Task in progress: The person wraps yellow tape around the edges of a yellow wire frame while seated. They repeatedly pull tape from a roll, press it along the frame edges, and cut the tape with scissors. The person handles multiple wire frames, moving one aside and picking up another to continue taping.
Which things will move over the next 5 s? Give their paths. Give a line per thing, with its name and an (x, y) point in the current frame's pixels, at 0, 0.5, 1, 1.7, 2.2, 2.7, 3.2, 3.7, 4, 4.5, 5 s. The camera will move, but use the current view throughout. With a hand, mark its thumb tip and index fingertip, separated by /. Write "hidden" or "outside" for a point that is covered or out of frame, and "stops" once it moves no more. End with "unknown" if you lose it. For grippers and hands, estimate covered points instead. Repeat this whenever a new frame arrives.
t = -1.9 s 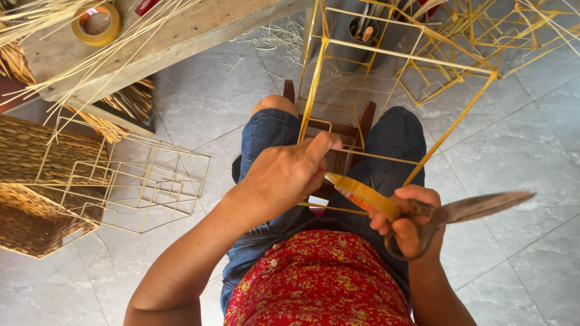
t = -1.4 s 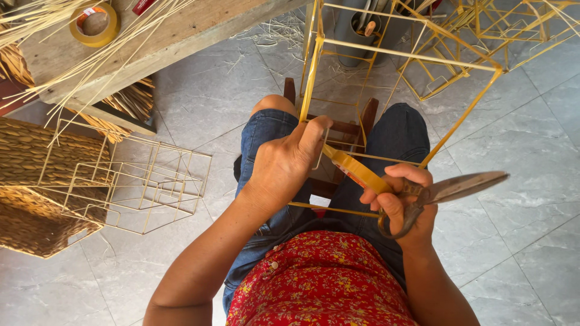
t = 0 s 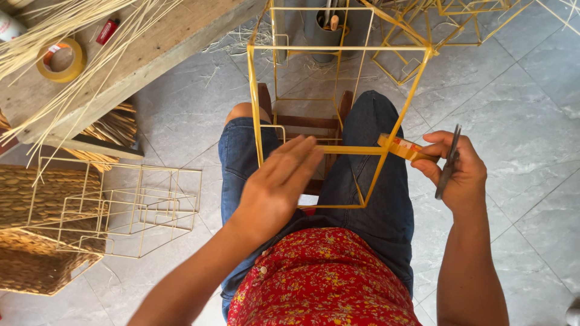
yellow tape roll: (404, 149) (406, 151) (411, 152) (444, 160) (430, 160) (430, 160) (537, 102) outside (208, 56) (232, 64) (197, 114)
large metal scissors: (449, 161) (447, 159) (450, 158) (473, 160) (439, 213) (396, 213) (406, 190) (406, 140) (446, 110) (429, 42) (452, 68)
yellow taped rectangular wire frame: (328, 101) (334, 100) (336, 97) (330, 97) (321, 99) (320, 101) (323, 99) (313, 100) (327, 106) (321, 102) (300, 62)
left hand: (297, 175)/(312, 147) (331, 158)/(335, 149) (378, 152)/(373, 145) (412, 159)/(411, 155) (422, 162)/(413, 148) (404, 152)/(411, 146) (471, 127)/(485, 117) (206, 44)/(186, 29) (226, 69)/(219, 60) (244, 89)/(242, 78) (232, 138)/(225, 127)
right hand: (413, 164)/(429, 140) (412, 162)/(428, 138) (413, 163)/(429, 139) (425, 164)/(449, 142) (410, 232)/(408, 211) (387, 211)/(371, 211) (385, 186)/(383, 187) (370, 144)/(378, 137) (416, 105)/(415, 88) (413, 41)/(387, 43) (406, 102)/(394, 71)

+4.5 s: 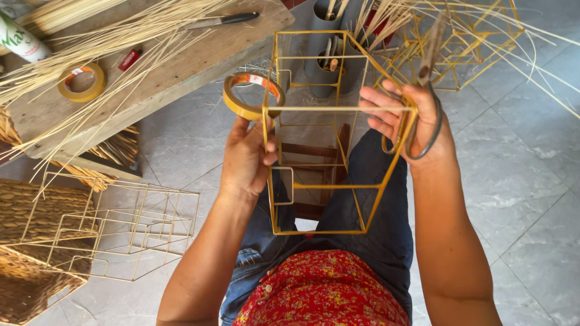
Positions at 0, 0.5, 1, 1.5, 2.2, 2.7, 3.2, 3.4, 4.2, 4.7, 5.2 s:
yellow tape roll: (254, 95) (220, 136) (245, 185) (244, 185) (318, 272) (330, 239) (330, 225) (330, 222) (387, 182) (385, 174) (379, 172)
large metal scissors: (423, 86) (444, 108) (382, 176) (377, 178) (386, 231) (380, 233) (376, 213) (374, 208) (411, 195) (400, 177) (393, 172)
yellow taped rectangular wire frame: (331, 131) (318, 97) (284, 105) (279, 110) (281, 127) (281, 127) (287, 126) (288, 127) (292, 125) (293, 122) (298, 120)
left hand: (263, 117)/(261, 107) (250, 159)/(244, 150) (266, 201)/(260, 194) (264, 202)/(258, 196) (282, 303)/(287, 289) (266, 243)/(259, 233) (272, 226)/(262, 220) (280, 233)/(270, 225) (279, 228)/(268, 222) (281, 232)/(287, 221) (318, 216)/(326, 196)
right hand: (410, 84)/(387, 85) (407, 134)/(395, 108) (361, 181)/(358, 161) (356, 183)/(354, 164) (367, 264)/(353, 213) (354, 250)/(346, 224) (352, 232)/(346, 207) (352, 227)/(346, 199) (399, 209)/(394, 176) (385, 187)/(390, 161) (378, 183)/(385, 158)

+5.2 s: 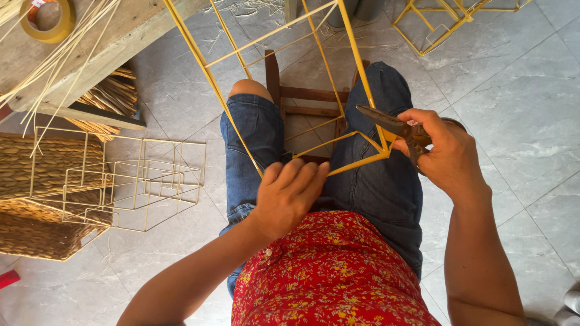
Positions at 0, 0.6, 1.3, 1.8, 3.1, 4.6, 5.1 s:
yellow tape roll: (395, 133) (400, 134) (398, 134) (422, 151) (475, 81) (194, 74) (216, 79)
large metal scissors: (412, 134) (414, 137) (419, 135) (444, 145) (417, 187) (390, 112) (389, 142)
yellow taped rectangular wire frame: (290, 68) (291, 68) (287, 75) (279, 76) (273, 74) (294, 59) (319, 62)
left hand: (316, 186)/(326, 164) (381, 154)/(380, 167) (345, 183)/(340, 165) (389, 156)/(396, 147) (429, 119)/(438, 110) (219, 93)/(213, 79) (243, 97)/(240, 88)
right hand: (392, 147)/(404, 116) (393, 149)/(407, 118) (395, 153)/(415, 120) (411, 163)/(443, 131) (395, 191)/(397, 186) (363, 114)/(372, 88) (372, 129)/(385, 114)

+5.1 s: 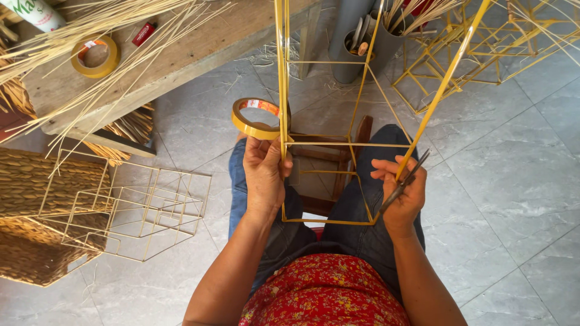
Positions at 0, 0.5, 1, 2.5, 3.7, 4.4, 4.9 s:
yellow tape roll: (258, 119) (280, 185) (338, 181) (445, 167) (424, 154) (416, 165) (376, 206)
large metal scissors: (403, 184) (471, 203) (406, 188) (492, 185) (466, 162) (459, 161) (405, 170)
yellow taped rectangular wire frame: (349, 113) (350, 113) (354, 114) (343, 122) (343, 113) (325, 105) (300, 115)
left hand: (280, 136)/(277, 128) (280, 226)/(279, 211) (275, 163)/(270, 151) (281, 148)/(271, 144) (319, 149)/(326, 135) (381, 171)/(377, 165) (355, 225)/(342, 218)
right hand: (387, 171)/(400, 160) (423, 203)/(443, 171) (363, 201)/(366, 165) (449, 183)/(473, 158) (428, 165)/(446, 143) (419, 174)/(431, 146) (382, 199)/(373, 158)

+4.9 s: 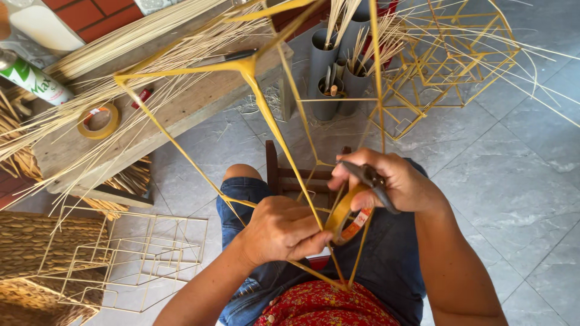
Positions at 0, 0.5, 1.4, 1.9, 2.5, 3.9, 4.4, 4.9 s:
yellow tape roll: (351, 215) (297, 190) (471, 145) (446, 145) (428, 154) (432, 142) (418, 149) (401, 150)
large metal scissors: (370, 179) (320, 184) (547, 137) (485, 135) (482, 146) (482, 114) (461, 128) (449, 135)
yellow taped rectangular wire frame: (276, 145) (370, 143) (305, 154) (304, 153) (306, 151) (305, 147) (302, 142) (303, 140)
left hand: (333, 234)/(321, 229) (273, 183)/(275, 181) (237, 194)/(238, 194) (234, 196)/(234, 195) (242, 196)/(239, 189) (317, 172)/(326, 160) (393, 150)/(396, 143) (358, 151)/(340, 149)
right hand: (355, 207)/(342, 173) (304, 199)/(317, 168) (488, 146)/(503, 114) (450, 150)/(464, 123) (438, 151)/(455, 137) (439, 132)/(455, 117) (426, 139)/(437, 125) (417, 147)/(427, 132)

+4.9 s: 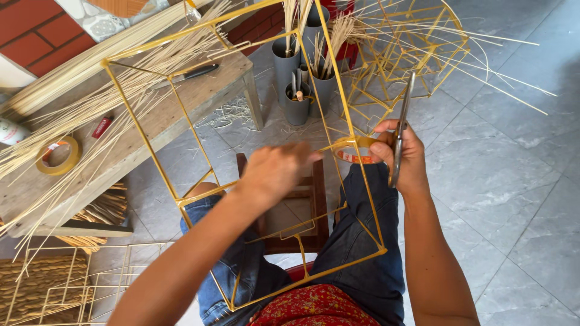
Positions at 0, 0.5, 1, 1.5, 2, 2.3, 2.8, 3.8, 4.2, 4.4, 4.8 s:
yellow tape roll: (359, 150) (360, 154) (375, 154) (388, 170) (351, 200) (288, 201) (313, 209) (390, 186) (365, 190) (361, 190) (337, 200)
large metal scissors: (401, 130) (404, 134) (404, 143) (423, 143) (382, 185) (299, 195) (359, 180) (435, 175) (418, 179) (414, 180) (385, 203)
yellow taped rectangular wire frame: (258, 154) (259, 159) (262, 155) (253, 165) (302, 168) (309, 168) (284, 175) (276, 183) (270, 185) (270, 184) (266, 179)
left hand: (314, 158)/(297, 158) (236, 193)/(241, 178) (346, 150)/(348, 138) (360, 197)/(344, 193) (320, 203)/(292, 206) (267, 193)/(268, 188) (239, 211)/(240, 205) (224, 216)/(209, 206) (236, 224)/(229, 211) (242, 221)/(226, 214) (241, 204)/(223, 210)
right hand: (373, 145)/(380, 130) (375, 148)/(380, 134) (375, 155)/(382, 142) (396, 172)/(396, 148) (353, 206)/(359, 171) (289, 209)/(297, 180) (337, 221)/(331, 185) (393, 189)/(408, 168) (380, 191)/(393, 174) (377, 190)/(389, 174) (353, 204)/(361, 191)

